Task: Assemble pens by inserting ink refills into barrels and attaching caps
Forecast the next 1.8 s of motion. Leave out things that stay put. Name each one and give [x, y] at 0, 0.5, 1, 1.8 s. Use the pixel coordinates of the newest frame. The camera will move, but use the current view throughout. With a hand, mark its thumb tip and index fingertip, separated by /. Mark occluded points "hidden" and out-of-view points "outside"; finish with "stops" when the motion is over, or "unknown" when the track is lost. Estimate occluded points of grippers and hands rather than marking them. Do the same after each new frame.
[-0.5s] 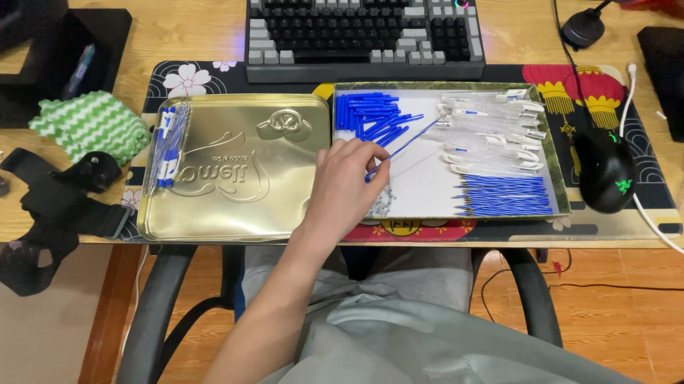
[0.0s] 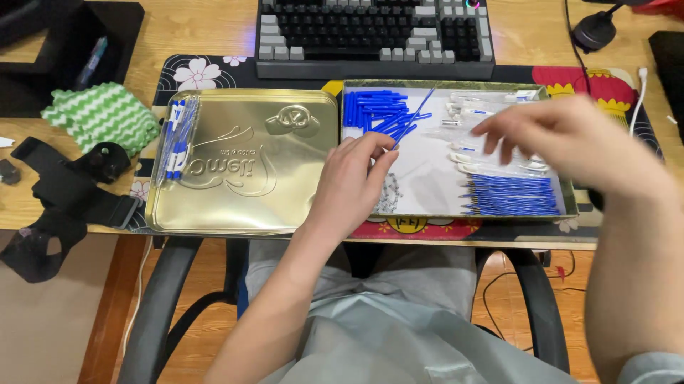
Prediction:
thin blue ink refill: [408, 122] [477, 146] [473, 155] [481, 155]
bunch of assembled blue and white pens: [176, 139] [176, 139] [176, 139] [186, 118]
left hand: [395, 157]/[394, 152] [382, 146]/[381, 139] [294, 143]/[273, 116] [200, 134]/[196, 123]
right hand: [504, 115]/[475, 124] [471, 139]/[456, 157] [468, 147]/[453, 163] [475, 148]/[460, 165]

